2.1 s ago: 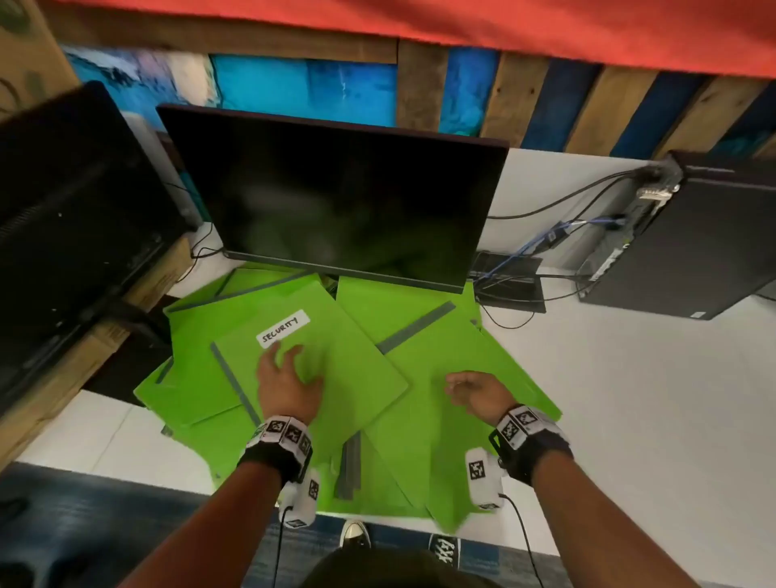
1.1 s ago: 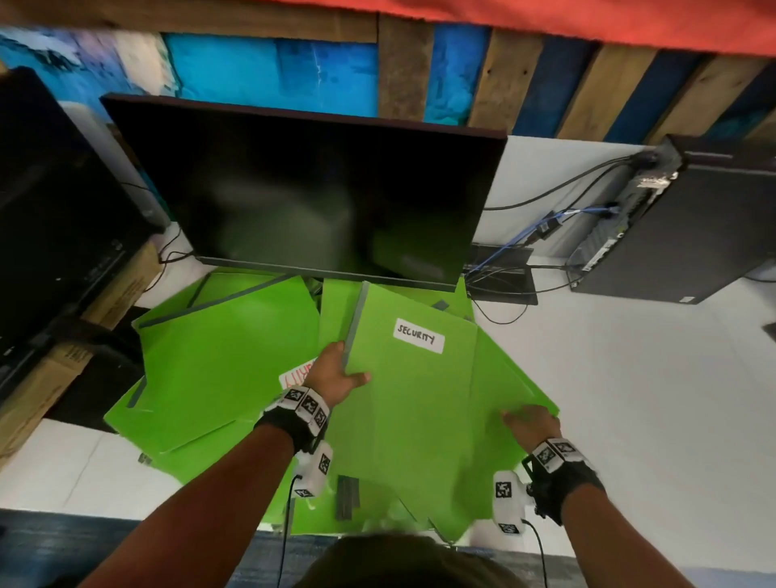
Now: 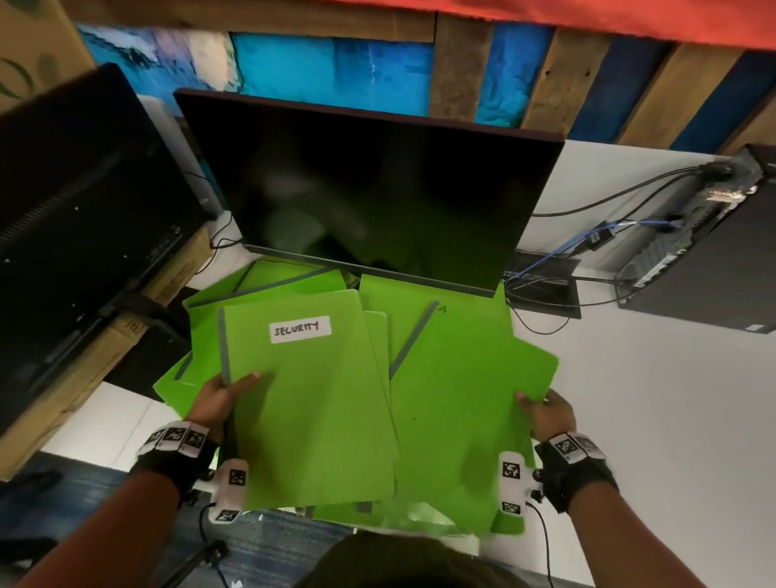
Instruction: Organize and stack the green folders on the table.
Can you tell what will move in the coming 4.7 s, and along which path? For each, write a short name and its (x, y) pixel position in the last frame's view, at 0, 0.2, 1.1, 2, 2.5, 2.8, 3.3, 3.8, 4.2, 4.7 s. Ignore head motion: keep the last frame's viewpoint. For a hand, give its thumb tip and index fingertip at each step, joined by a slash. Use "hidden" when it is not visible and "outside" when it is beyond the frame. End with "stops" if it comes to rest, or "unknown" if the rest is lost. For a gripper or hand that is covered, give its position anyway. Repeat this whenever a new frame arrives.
green folder with centered SECURITY label: (308, 400) (280, 400) (275, 416) (284, 356) (253, 316) (245, 314) hidden hidden hidden hidden
green folder bunch marked A: (461, 412) (465, 402) (443, 391) (478, 329) (379, 296) (344, 308) (333, 353) (307, 377) (290, 391) (297, 396)
green folder bunch marked TASK in orange: hidden hidden hidden hidden hidden hidden (460, 383) (460, 383) (460, 383) (473, 423)
left hand: (258, 380)/(256, 380) (232, 388)/(227, 387) (229, 411)/(213, 408) (241, 344)/(235, 321) (287, 376)/(268, 342) (277, 384)/(257, 360) (256, 358)/(255, 338) (259, 367)/(245, 364) (241, 376)/(228, 376) (251, 383)/(242, 380)
right hand: (517, 397)/(523, 396) (530, 376)/(531, 383) (483, 359)/(496, 360) (536, 308)/(537, 276) (438, 280)/(451, 259) (405, 297)/(441, 290) (384, 346)/(405, 315) (365, 347)/(379, 313) (514, 420)/(564, 423) (529, 449)/(549, 437)

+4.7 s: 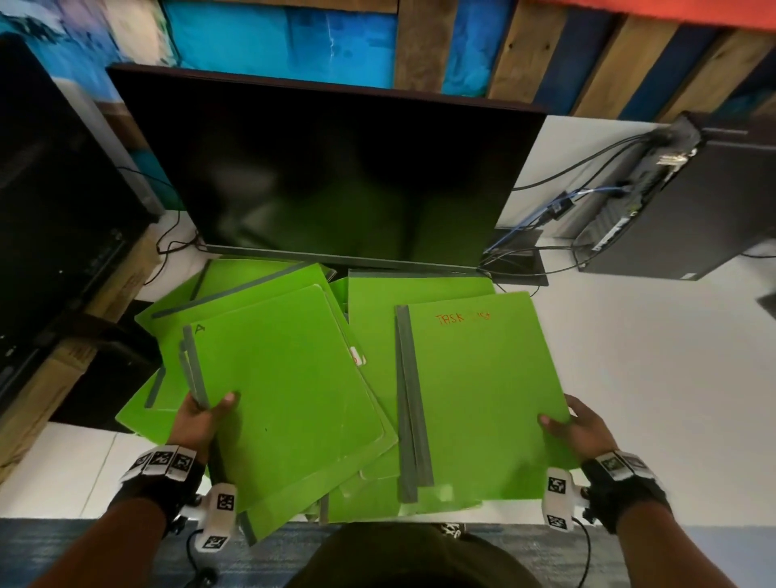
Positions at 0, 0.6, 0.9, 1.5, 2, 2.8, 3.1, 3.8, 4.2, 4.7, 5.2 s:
green folder bunch marked A: (289, 400) (300, 398) (265, 407) hidden hidden hidden hidden hidden hidden hidden hidden
green folder bunch marked TASK in orange: (485, 398) (470, 274) (380, 338) (314, 406) (284, 403) (280, 404) (270, 404) (248, 402) (277, 373) (289, 328) (245, 280)
plain green folder bunch with grey spines: (388, 315) (388, 315) (388, 315) (388, 315) (388, 315) (493, 407) (487, 404) (497, 386) (502, 313) (475, 261) (362, 283)
left hand: (236, 394)/(225, 393) (247, 388)/(239, 384) (256, 394)/(250, 382) (276, 406)/(246, 392) (233, 411)/(211, 415) (232, 413)/(214, 417) (224, 411)/(207, 413) (195, 409)/(186, 404) (224, 374)/(210, 357) (243, 345)/(210, 310) (275, 360)/(244, 325)
right hand: (528, 414)/(542, 400) (517, 347)/(509, 314) (431, 368)/(436, 339) (382, 397)/(389, 352) (472, 397)/(477, 394) (516, 439)/(559, 388) (525, 401)/(546, 406) (525, 362)/(536, 347) (530, 292)/(533, 265) (518, 222)/(501, 201) (408, 218)/(407, 196)

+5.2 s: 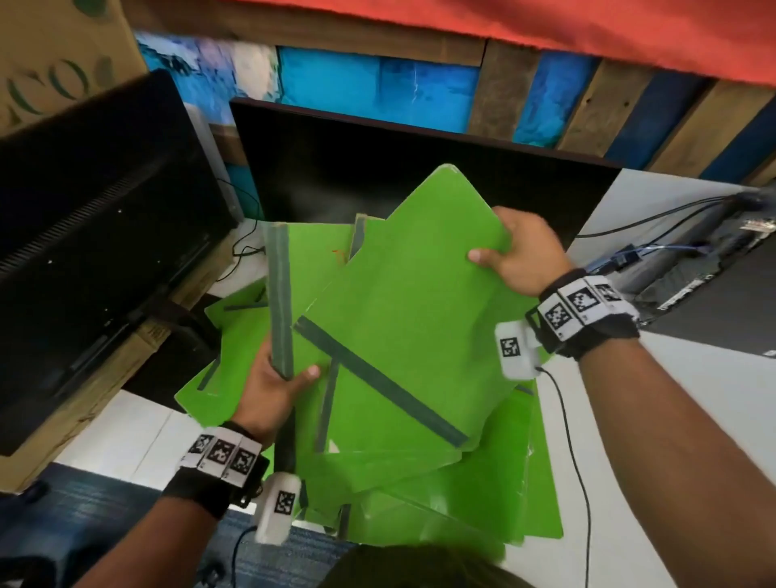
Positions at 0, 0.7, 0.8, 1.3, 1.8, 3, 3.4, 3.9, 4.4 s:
plain green folder bunch with grey spines: (418, 309) (436, 392) (427, 398) (403, 394) (347, 408) (359, 420) (409, 517) hidden hidden
glossy green folder bunch: hidden hidden hidden (518, 382) (473, 417) (584, 343) (462, 381) (487, 391) (430, 429)
left hand: (323, 369)/(301, 331) (333, 382)/(324, 358) (352, 395)/(348, 360) (372, 397)/(339, 370) (301, 390)/(279, 397) (303, 391)/(288, 392) (349, 408)/(335, 393) (346, 437)/(336, 400) (371, 423)/(356, 376)
right hand: (468, 254)/(470, 233) (488, 362)/(494, 356) (482, 366)/(489, 357) (472, 361)/(484, 339) (481, 390)/(513, 374) (699, 365)/(697, 337) (548, 377)/(546, 366) (569, 361)/(590, 354) (468, 334)/(471, 310)

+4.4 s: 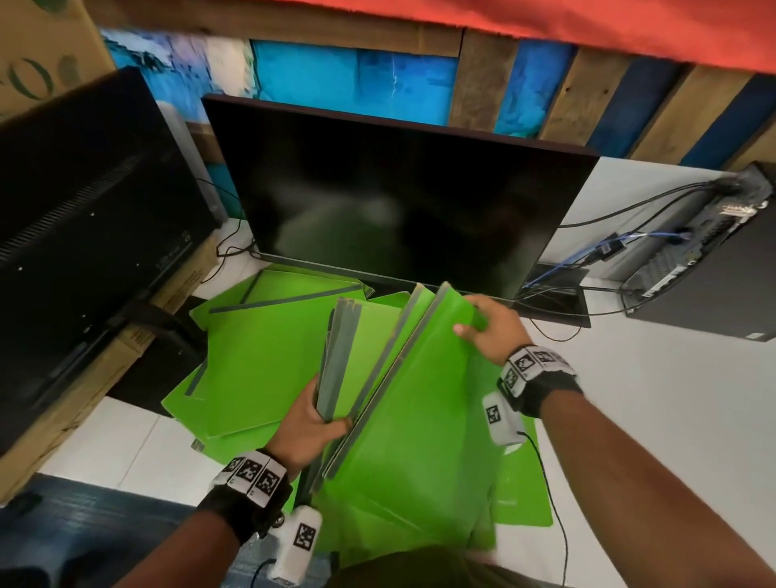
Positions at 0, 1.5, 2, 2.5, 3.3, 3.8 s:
glossy green folder bunch: (418, 424) (331, 424) (337, 429) (328, 421) (336, 419) (327, 414)
green folder bunch with corner SECURITY label: hidden (448, 413) (451, 403) (504, 416) (501, 412) (489, 416)
left hand: (359, 420)/(343, 374) (281, 420)/(263, 406) (284, 425)/(265, 417) (283, 419)/(265, 408) (281, 423)/(266, 410) (271, 405)/(259, 408)
right hand: (455, 328)/(457, 303) (481, 420)/(504, 404) (476, 414)/(486, 407) (566, 414)/(585, 409) (570, 410)/(589, 415) (548, 400)/(566, 414)

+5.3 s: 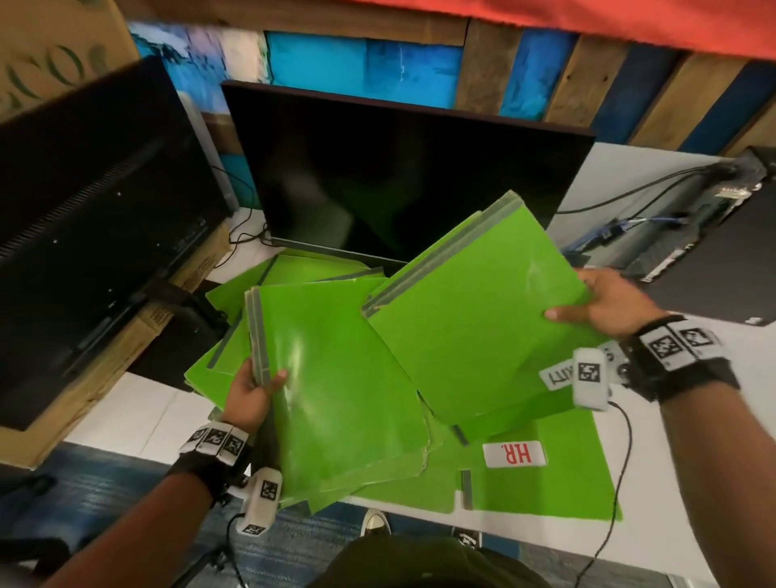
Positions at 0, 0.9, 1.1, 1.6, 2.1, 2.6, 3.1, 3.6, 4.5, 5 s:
glossy green folder bunch: (339, 388) (337, 443) (332, 444) (332, 411) (331, 417) (331, 415) (321, 421) (304, 424) hidden hidden
green folder bunch with corner SECURITY label: (479, 315) (362, 287) (375, 302) (446, 312) (413, 393) (447, 412) (448, 389) (415, 372) (344, 406) (341, 395)
green folder bunch with red HR label: (540, 467) (540, 467) (540, 467) (540, 467) (540, 467) (540, 467) (540, 467) (540, 467) (465, 391) (487, 376)
left hand: (286, 373)/(274, 362) (296, 381)/(281, 365) (295, 377)/(285, 366) (301, 376)/(286, 371) (303, 378)/(289, 369) (310, 389)/(293, 378) (312, 395)/(293, 379) (304, 383)/(292, 376) (299, 395)/(270, 379) (297, 385)/(273, 377)
right hand: (549, 317)/(545, 297) (425, 285)/(428, 267) (437, 300)/(434, 282) (455, 251)/(443, 237) (406, 346)/(405, 295) (494, 407)/(516, 371) (498, 390)/(499, 378) (462, 387)/(467, 358) (462, 389)/(487, 371) (528, 362)/(535, 350)

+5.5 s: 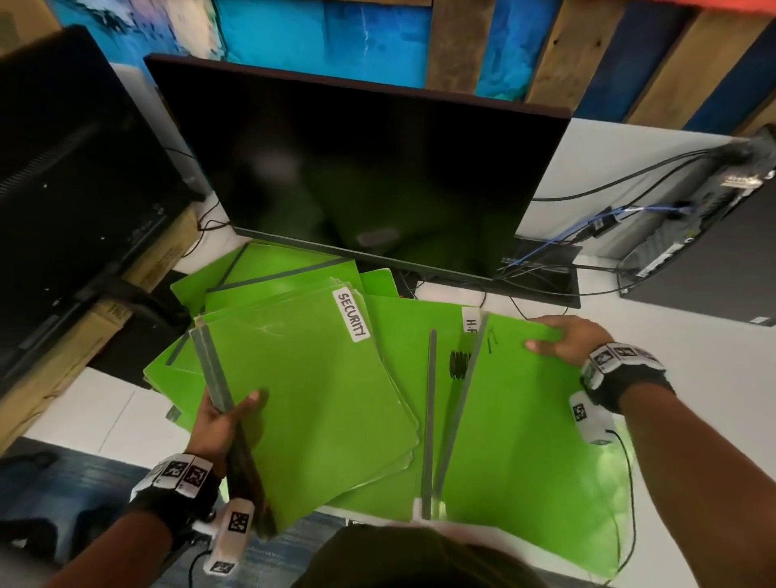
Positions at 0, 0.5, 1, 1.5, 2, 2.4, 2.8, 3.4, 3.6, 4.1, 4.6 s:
green folder bunch with corner SECURITY label: (309, 400) (310, 402) (301, 396) (256, 390) hidden hidden hidden hidden hidden hidden hidden
green folder bunch with red HR label: (533, 436) (498, 439) (428, 355) (311, 408) (261, 405) (265, 406) (262, 412) (268, 414) (277, 408) (318, 405) (273, 404)
green folder bunch with black H.R label: (412, 364) (412, 364) (412, 364) (412, 364) (412, 364) (437, 397) (469, 419) (494, 410) (527, 405) (471, 380) (385, 407)
left hand: (261, 394)/(238, 388) (260, 400)/(238, 401) (267, 393)/(246, 383) (278, 413)/(242, 377) (249, 400)/(222, 396) (234, 401)/(207, 406) (225, 405)/(207, 401) (227, 407)/(207, 403) (236, 401)/(216, 391) (302, 391)/(279, 369) (295, 396)/(288, 378)
right hand: (518, 342)/(528, 321) (473, 375)/(483, 339) (470, 286)/(471, 263) (316, 329)/(321, 288) (440, 353)/(469, 336) (453, 387)/(482, 390) (513, 407)/(530, 390) (538, 387)/(551, 371) (580, 385)/(588, 359) (527, 384)/(536, 367) (430, 380)/(451, 362)

